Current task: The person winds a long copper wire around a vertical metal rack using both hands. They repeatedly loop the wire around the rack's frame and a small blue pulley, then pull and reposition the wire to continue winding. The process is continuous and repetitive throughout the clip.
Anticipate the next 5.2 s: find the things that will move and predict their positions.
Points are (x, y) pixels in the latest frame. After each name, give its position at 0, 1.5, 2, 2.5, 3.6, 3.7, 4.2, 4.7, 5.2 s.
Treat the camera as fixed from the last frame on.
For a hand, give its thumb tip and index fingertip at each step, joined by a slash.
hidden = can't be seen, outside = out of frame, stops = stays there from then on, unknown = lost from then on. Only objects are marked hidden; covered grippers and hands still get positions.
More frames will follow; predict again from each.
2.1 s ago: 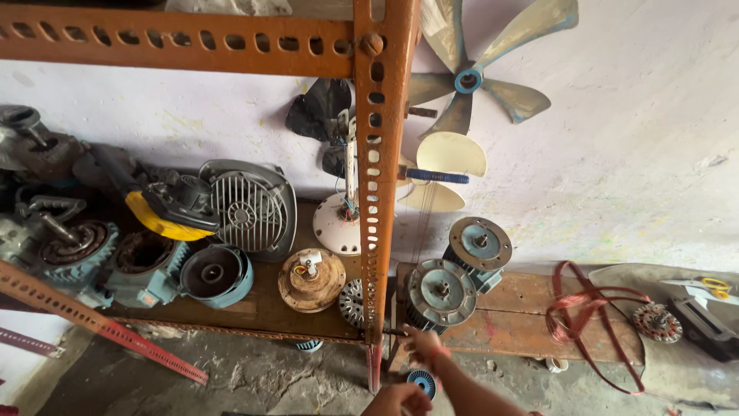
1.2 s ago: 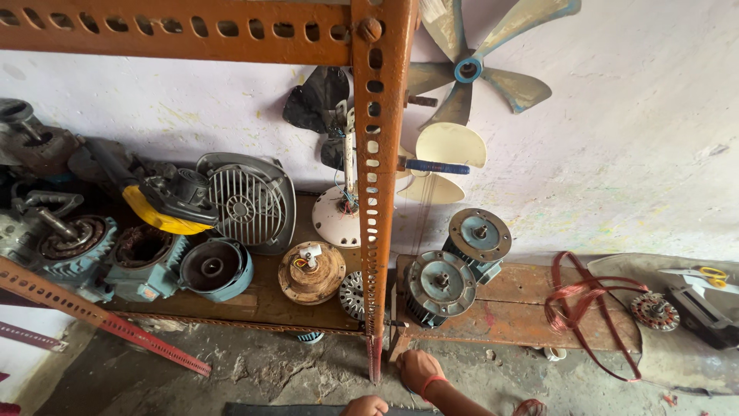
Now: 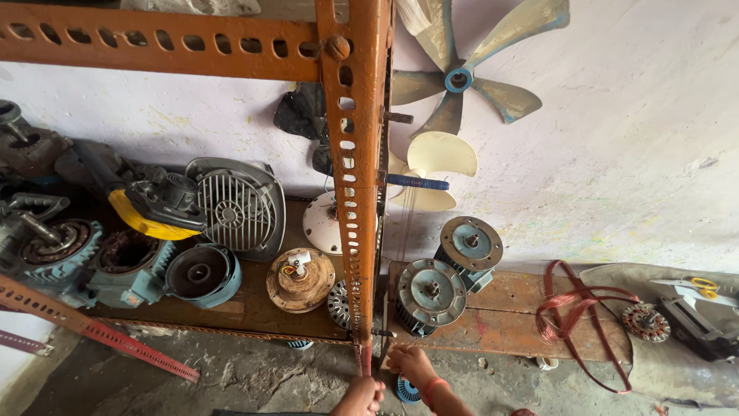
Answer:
left hand: (381, 384)/(385, 387) (422, 396)/(421, 380) outside/(412, 404) (404, 402)/(407, 386) (389, 384)/(392, 367) (386, 386)/(389, 369) (317, 215)/(332, 209) (330, 211)/(344, 213) (334, 212)/(345, 218)
right hand: (392, 351)/(388, 354) (405, 259)/(433, 271) (402, 315)/(402, 315) (407, 301)/(405, 302) (388, 317)/(389, 324) (386, 333)/(387, 341) (394, 322)/(387, 340) (412, 192)/(409, 190) (370, 378)/(370, 390)

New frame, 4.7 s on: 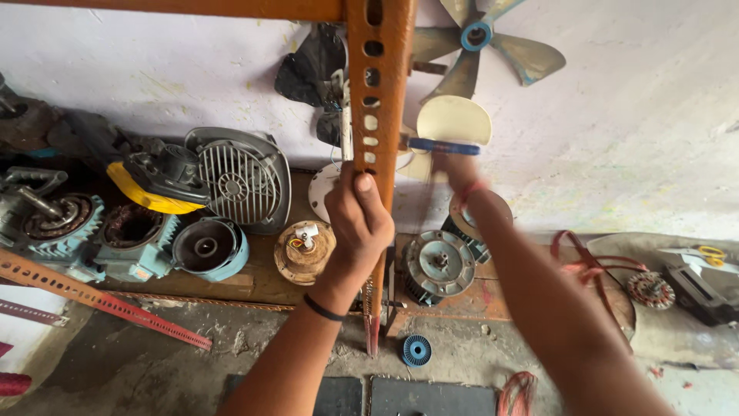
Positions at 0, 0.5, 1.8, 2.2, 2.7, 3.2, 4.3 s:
left hand: (361, 173)/(372, 177) (365, 175)/(373, 182) (358, 179)/(368, 193) (358, 181)/(368, 205) (366, 176)/(377, 187) (372, 175)/(383, 187) (365, 176)/(377, 191)
right hand: (430, 158)/(426, 156) (391, 346)/(391, 356) (385, 360)/(386, 369) (376, 377)/(376, 374) (390, 370)/(380, 376) (459, 256)/(486, 278) (419, 334)/(412, 335)

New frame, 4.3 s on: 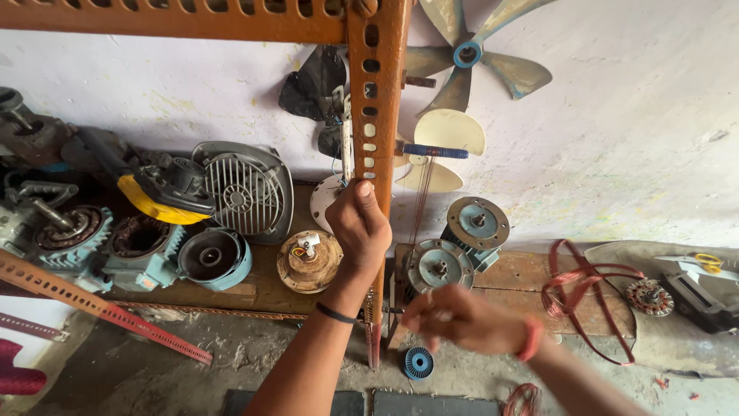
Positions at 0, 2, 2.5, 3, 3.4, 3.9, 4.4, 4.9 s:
right hand: (416, 330)/(409, 332) (401, 356)/(396, 358) (458, 236)/(467, 248) (410, 286)/(408, 289) (421, 333)/(412, 333) (434, 155)/(431, 163) (393, 350)/(397, 360) (454, 175)/(486, 183)

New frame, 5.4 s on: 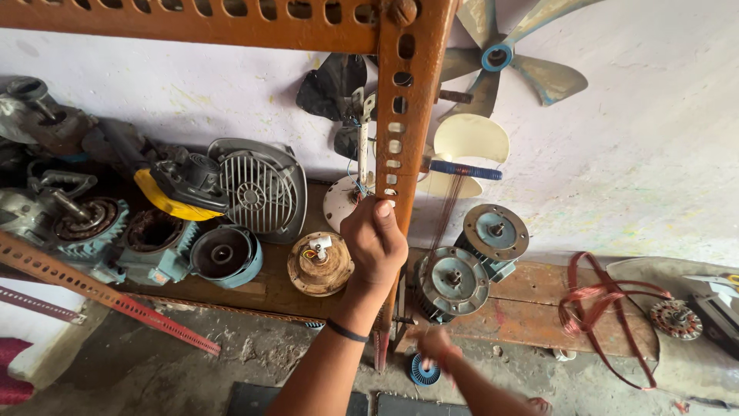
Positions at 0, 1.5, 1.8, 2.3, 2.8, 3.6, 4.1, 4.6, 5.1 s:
thin copper wire: (445, 223) (441, 227) (443, 231) (443, 223) (451, 242) (438, 224) (442, 232) (439, 229) (434, 221)
left hand: (383, 199)/(391, 206) (382, 202)/(392, 215) (384, 203)/(393, 213) (387, 208)/(396, 217) (385, 207)/(395, 223) stops
right hand: (410, 334)/(404, 334) (444, 348)/(432, 344) (490, 130)/(490, 130) (401, 361)/(401, 370) (475, 198)/(495, 206) (405, 387)/(407, 395) (474, 167)/(495, 175) (424, 325)/(420, 329) (461, 374)/(459, 380)

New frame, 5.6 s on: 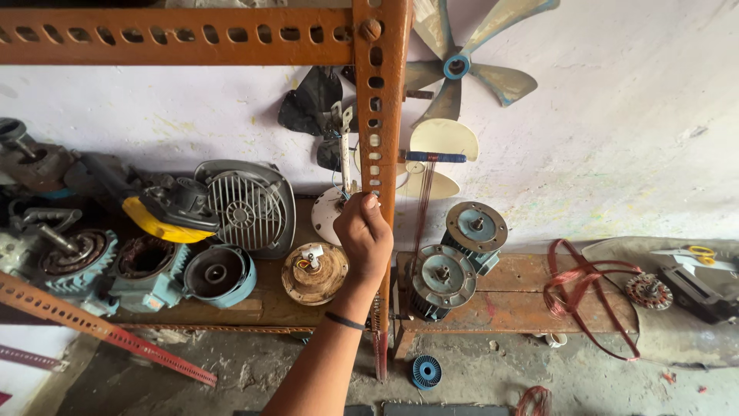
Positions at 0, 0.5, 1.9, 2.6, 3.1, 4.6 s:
right hand: (473, 385)/(470, 391) (460, 385)/(457, 392) (432, 170)/(427, 167) (420, 268)/(420, 271) (407, 356)/(405, 359) (402, 374)/(407, 380)

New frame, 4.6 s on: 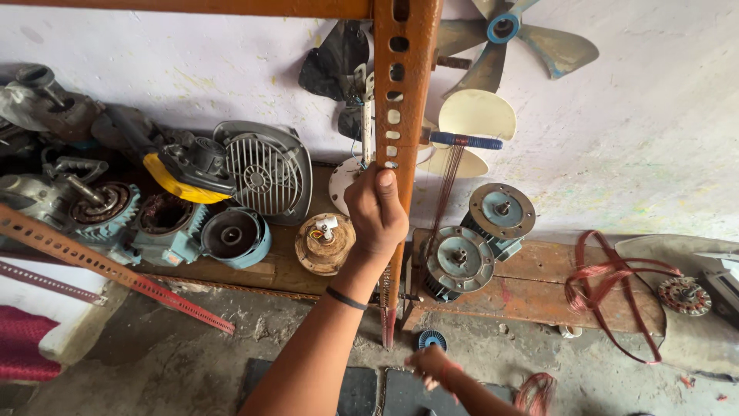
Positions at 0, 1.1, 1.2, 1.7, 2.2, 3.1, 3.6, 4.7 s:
left hand: (384, 171)/(396, 174) (384, 174)/(393, 184) (382, 178)/(391, 187) (385, 170)/(396, 183) (384, 177)/(393, 190) (382, 177)/(393, 192) (380, 174)/(390, 186) (386, 181)/(396, 190)
right hand: (405, 357)/(408, 363) (440, 248)/(439, 244) (424, 305)/(422, 307) (431, 306)/(422, 310) (460, 121)/(454, 124) (474, 248)/(473, 260) (426, 269)/(426, 273) (431, 244)/(433, 248)

